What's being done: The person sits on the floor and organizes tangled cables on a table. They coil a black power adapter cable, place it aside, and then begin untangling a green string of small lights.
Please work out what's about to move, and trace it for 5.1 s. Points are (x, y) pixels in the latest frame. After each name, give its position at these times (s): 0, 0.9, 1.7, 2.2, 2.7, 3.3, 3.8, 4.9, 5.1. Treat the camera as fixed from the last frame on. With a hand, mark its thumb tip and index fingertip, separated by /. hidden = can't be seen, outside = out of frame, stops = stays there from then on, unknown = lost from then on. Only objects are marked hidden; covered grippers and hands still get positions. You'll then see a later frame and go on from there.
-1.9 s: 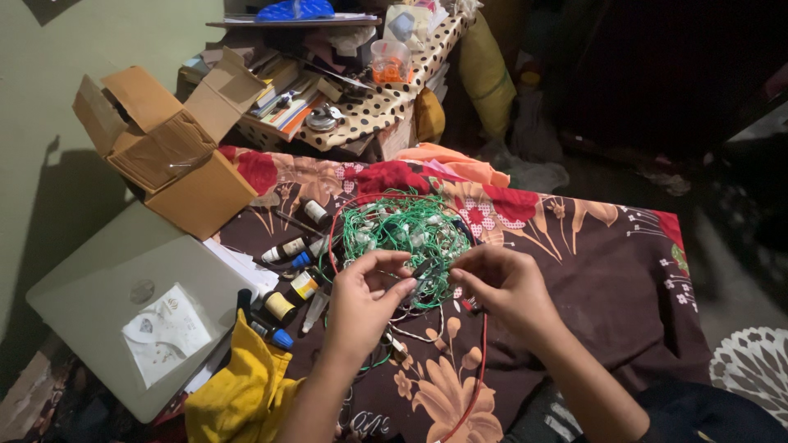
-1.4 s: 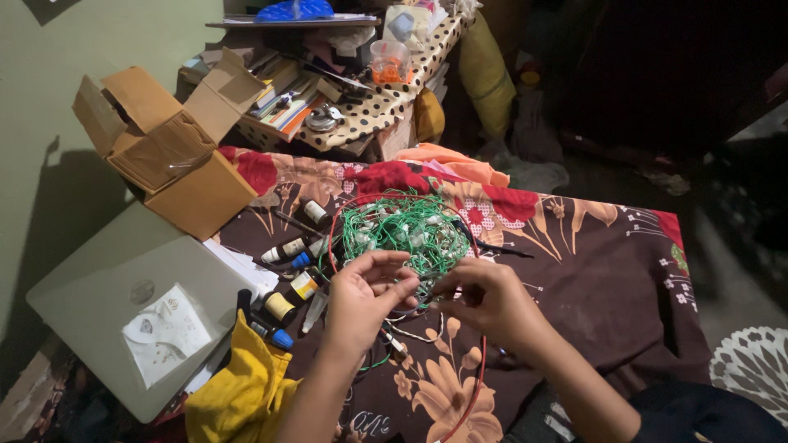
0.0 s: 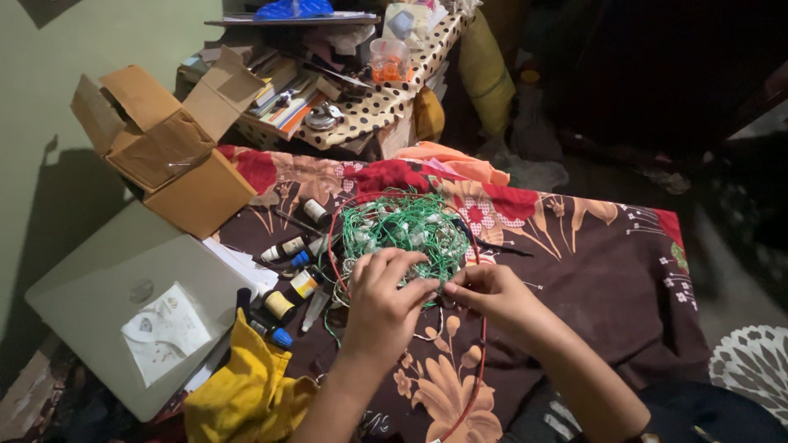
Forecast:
thin black cable: (442, 290) (436, 278) (428, 266) (432, 279) (424, 279) (430, 275) (436, 277) (437, 265) (434, 259)
left hand: (430, 294)/(434, 281) (417, 282)/(413, 282) (320, 241)/(326, 245) (401, 273)/(398, 286) (331, 242)/(341, 249) (417, 277)/(400, 271) (429, 293)/(423, 285) (430, 296)/(415, 280) (417, 285)/(408, 271)
right hand: (447, 290)/(446, 299) (459, 275)/(453, 275) (468, 267)/(472, 272) (466, 265)/(462, 268) (465, 266)/(465, 272) (462, 261)/(458, 263) (458, 263)/(454, 266) (476, 251)/(472, 250) (485, 247)/(479, 246)

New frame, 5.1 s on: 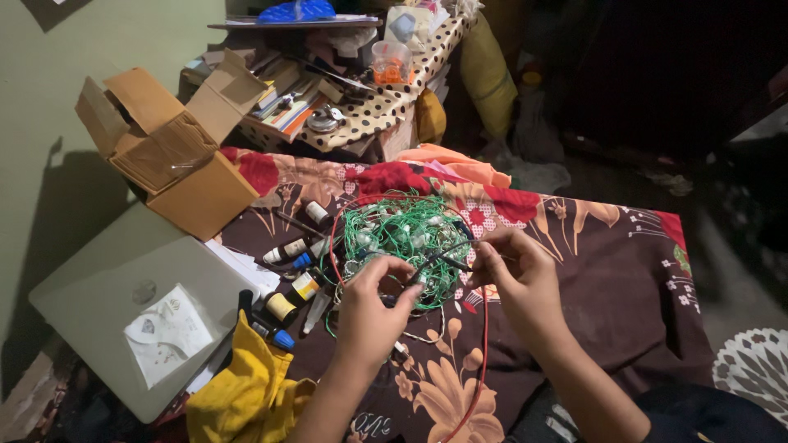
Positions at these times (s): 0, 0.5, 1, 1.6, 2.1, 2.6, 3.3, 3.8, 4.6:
thin black cable: (433, 261) (441, 262) (433, 279) (435, 276) (435, 284) (443, 272) (433, 271) (427, 286) (421, 270)
left hand: (417, 287)/(407, 272) (424, 286)/(416, 282) (422, 285)/(423, 279) (421, 286)/(419, 280) (425, 294)/(424, 295) (426, 283)/(421, 319) (415, 296)/(405, 298) (398, 294)/(391, 295) (387, 271)/(388, 275)
right hand: (484, 248)/(478, 248) (474, 254)/(472, 246) (446, 287)/(442, 279) (450, 281)/(447, 271) (446, 285)/(446, 274) (467, 264)/(468, 255) (474, 262)/(475, 253) (457, 273)/(457, 262) (452, 269)/(452, 260)

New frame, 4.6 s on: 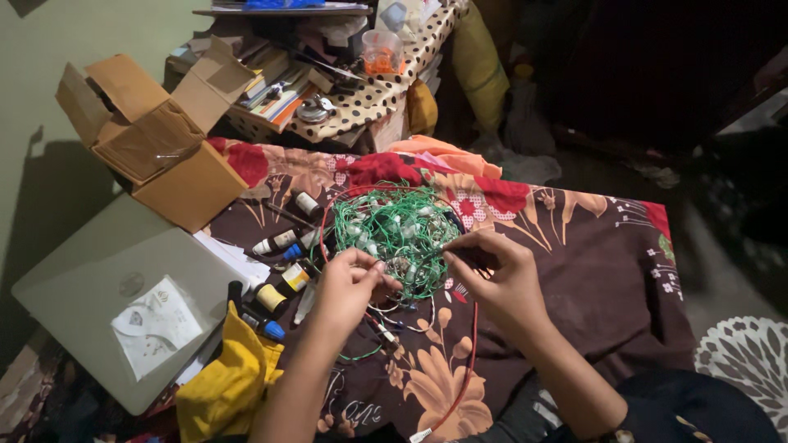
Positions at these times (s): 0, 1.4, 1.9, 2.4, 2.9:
thin black cable: (416, 261) (434, 272) (429, 256) (438, 262) (428, 268)
left hand: (382, 262)/(382, 266) (420, 286)/(417, 269) (407, 266)/(408, 251) (423, 281)/(417, 274) (430, 282)/(432, 248)
right hand: (447, 260)/(447, 251) (441, 276)/(434, 270) (448, 273)/(444, 248) (454, 262)/(447, 239) (443, 279)/(437, 261)

